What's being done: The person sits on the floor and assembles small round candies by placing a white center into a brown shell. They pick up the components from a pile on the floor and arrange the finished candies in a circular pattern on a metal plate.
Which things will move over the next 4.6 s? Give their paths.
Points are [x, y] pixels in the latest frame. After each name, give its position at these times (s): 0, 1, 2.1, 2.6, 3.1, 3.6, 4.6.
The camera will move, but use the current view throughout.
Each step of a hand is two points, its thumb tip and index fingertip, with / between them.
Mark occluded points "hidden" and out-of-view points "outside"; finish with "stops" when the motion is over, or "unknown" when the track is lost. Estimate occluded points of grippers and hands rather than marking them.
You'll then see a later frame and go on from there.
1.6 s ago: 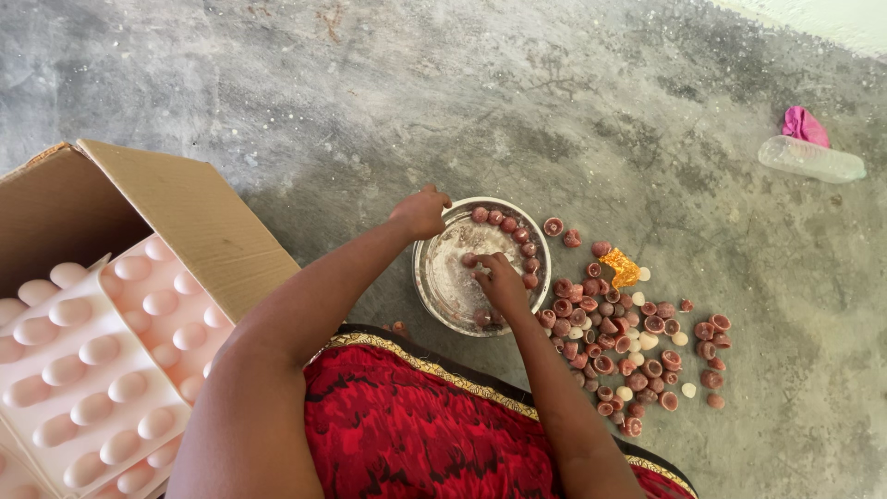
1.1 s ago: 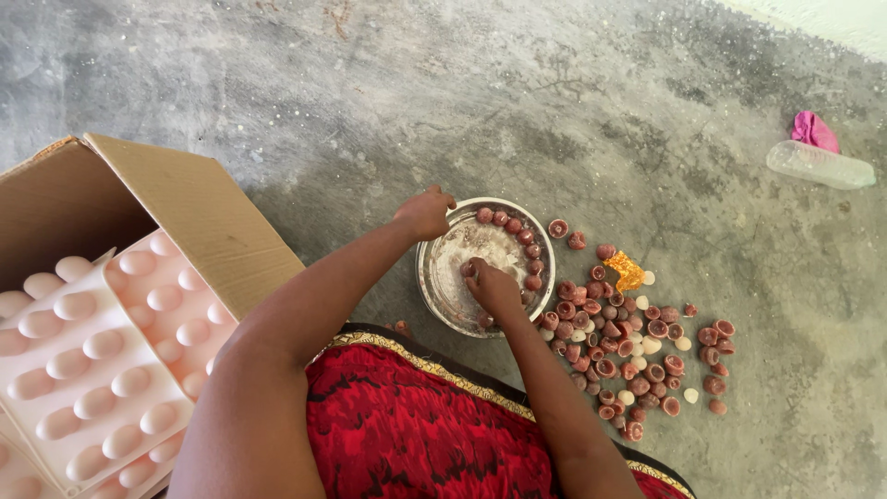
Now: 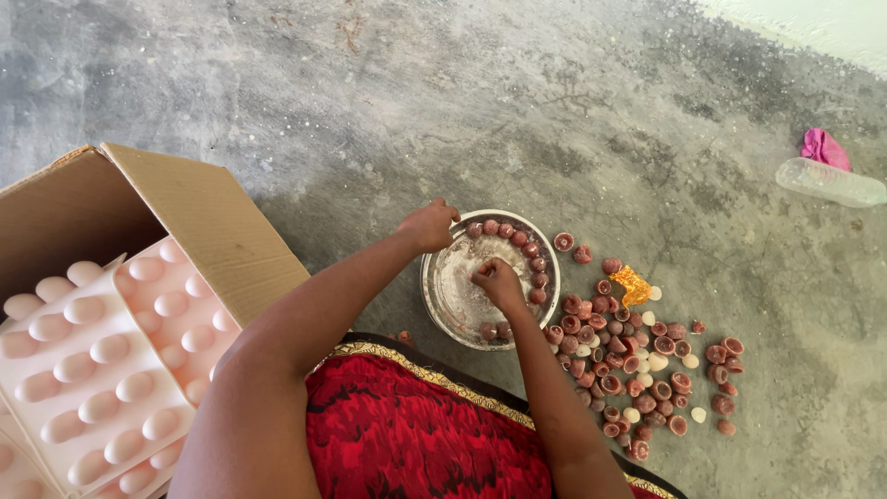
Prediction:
round brown candy: [480, 274] [460, 237] stops
round brown candy: hidden hidden [474, 256] [466, 253] [460, 260] [450, 256] hidden
left hand: [443, 240]/[456, 219] [455, 244]/[456, 221] [448, 250]/[458, 227] [457, 265]/[463, 244] [439, 250]/[446, 223] [447, 260]/[447, 225] [457, 246]/[451, 241]
right hand: [473, 278]/[482, 274] [459, 248]/[460, 233] [465, 266]/[469, 246] [461, 264]/[463, 248] [459, 269]/[461, 253] [448, 268]/[454, 263] [442, 269]/[453, 251]

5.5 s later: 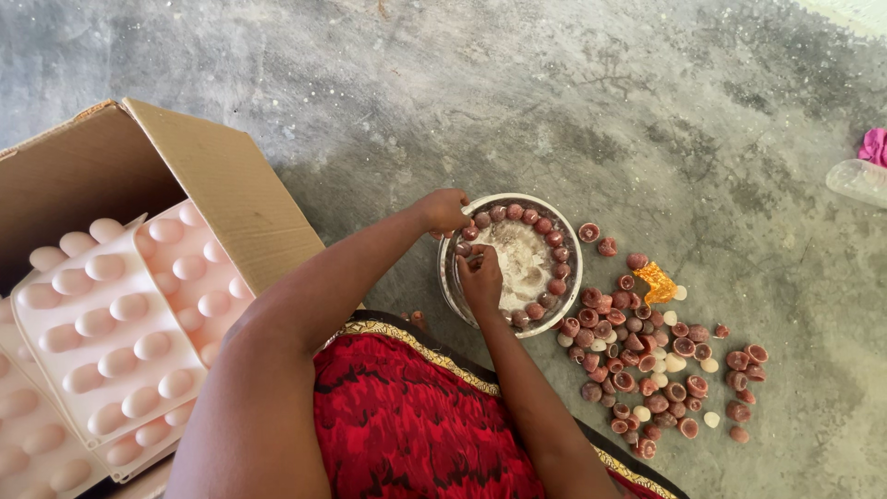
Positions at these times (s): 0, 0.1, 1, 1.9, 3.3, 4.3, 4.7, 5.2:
round brown candy: [464, 248] [464, 249] [467, 243] [470, 225] stops
left hand: [469, 223]/[464, 203] [469, 222]/[465, 205] [488, 218]/[474, 243] [484, 213]/[468, 229] [500, 221]/[487, 236] [501, 228]/[478, 239] [506, 238]/[480, 248] [530, 272]/[526, 264]
right hand: [458, 257]/[473, 251] [458, 257]/[474, 252] [465, 254]/[472, 234] [457, 277]/[460, 269] [460, 289]/[474, 272] [461, 291]/[472, 273] [471, 288]/[481, 270] [603, 309]/[617, 303]

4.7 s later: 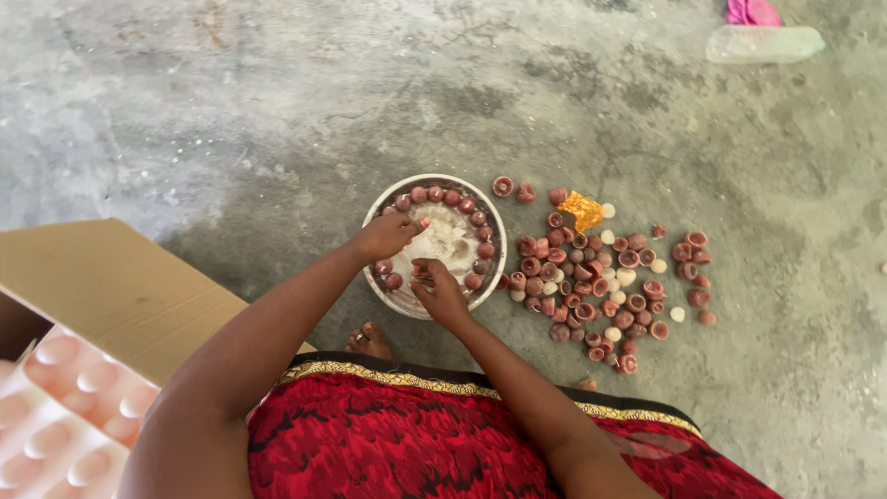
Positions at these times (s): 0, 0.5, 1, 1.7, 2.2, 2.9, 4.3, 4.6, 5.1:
left hand: [425, 225]/[408, 243] [461, 249]/[457, 242] [463, 256]/[469, 246] [465, 261]/[464, 250] [468, 262]/[466, 250] [472, 260]/[477, 250] [468, 260]/[470, 246] stops
right hand: [412, 285]/[416, 264] [545, 256]/[556, 246] [565, 281]/[570, 277] [505, 287]/[506, 284] [576, 283]/[577, 280] [580, 337]/[593, 345] [616, 330]/[616, 331] [633, 323]/[621, 334] [642, 322]/[632, 325]

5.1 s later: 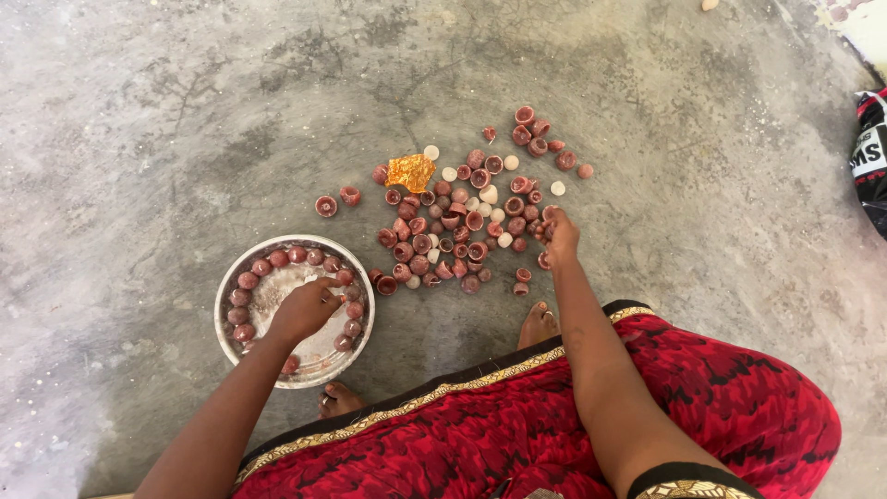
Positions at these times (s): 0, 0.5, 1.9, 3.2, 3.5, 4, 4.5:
round brown candy: hidden hidden hidden [346, 366] [311, 390] [304, 389] [299, 391]
left hand: [340, 300]/[339, 284] [339, 299]/[336, 284] [341, 306]/[338, 292] [303, 320]/[301, 305] [280, 322]/[283, 312] stops
right hand: [554, 207]/[549, 216] [562, 206]/[561, 216] [482, 272]/[493, 256] [370, 361]/[370, 345] [337, 384]/[331, 368] [332, 376]/[326, 360] [350, 322]/[346, 325]

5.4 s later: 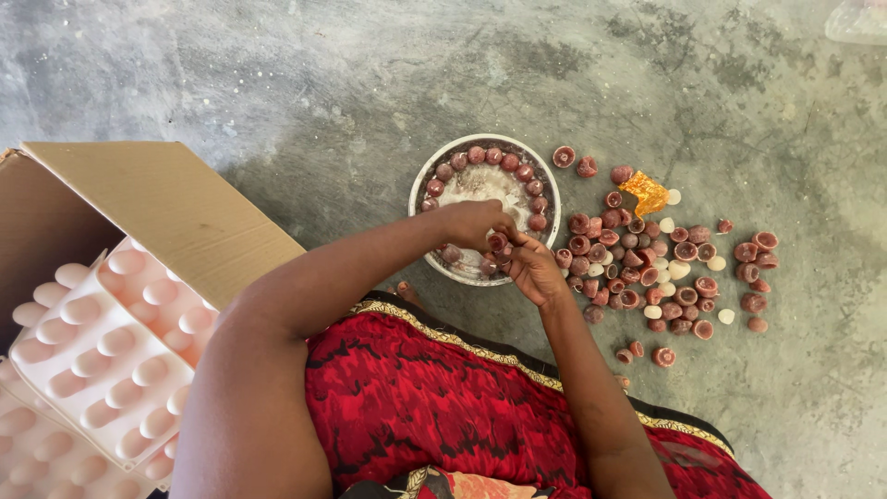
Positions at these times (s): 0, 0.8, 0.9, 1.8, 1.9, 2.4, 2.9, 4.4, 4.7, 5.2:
round brown candy: [498, 243] [497, 231] [495, 235] [467, 261] stops
left hand: [489, 256]/[511, 235] [495, 248]/[505, 224] [490, 249]/[511, 217] [454, 227]/[474, 194] [451, 217]/[472, 195] [465, 219]/[468, 206] [471, 222]/[476, 209] [464, 216]/[467, 207] [466, 216]/[468, 207] [470, 212]/[473, 202]
right hand: [506, 246]/[497, 229] [507, 237]/[501, 231] [499, 239]/[496, 233] [476, 269]/[474, 249] [484, 265]/[479, 246] [562, 255]/[568, 251] [616, 279]/[628, 260] [558, 257]/[563, 243] [527, 264]/[535, 260] [527, 309]/[528, 293]

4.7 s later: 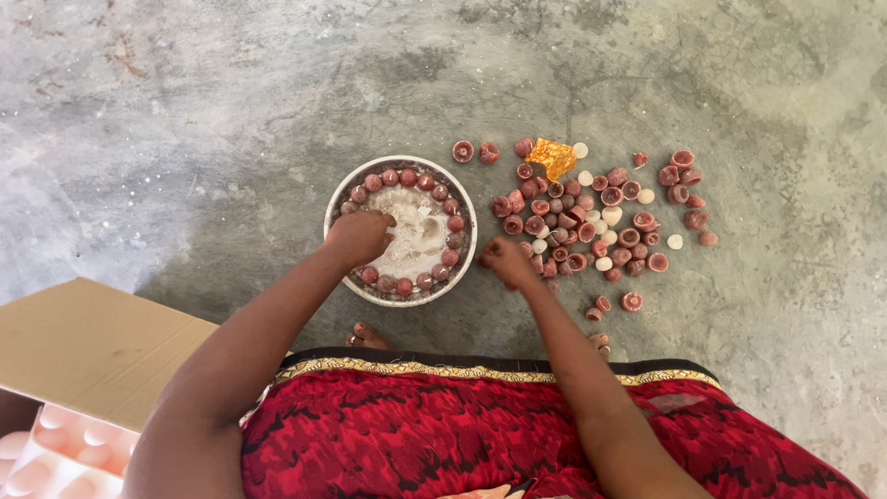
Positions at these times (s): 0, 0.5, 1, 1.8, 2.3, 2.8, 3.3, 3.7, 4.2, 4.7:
round brown candy: hidden [506, 312] [484, 269] [398, 200] [392, 194] stops
brown candy shell: hidden hidden hidden hidden hidden hidden hidden [566, 198] [577, 201] [411, 215]
left hand: [390, 238]/[391, 227] [392, 232]/[394, 220] [391, 237]/[393, 225] [380, 238]/[377, 230] [381, 236]/[383, 225] [382, 235]/[383, 222] [387, 238]/[387, 226] [385, 237]/[386, 224] [385, 236]/[385, 223] [359, 211]/[357, 206]
right hand: [481, 254]/[489, 247] [498, 297]/[494, 281] [494, 283]/[488, 278] [398, 211]/[400, 203] [390, 205]/[394, 197] [525, 173]/[533, 176] [541, 212]/[546, 198] [542, 221]/[542, 203] [579, 189]/[581, 179] [410, 226]/[413, 209]

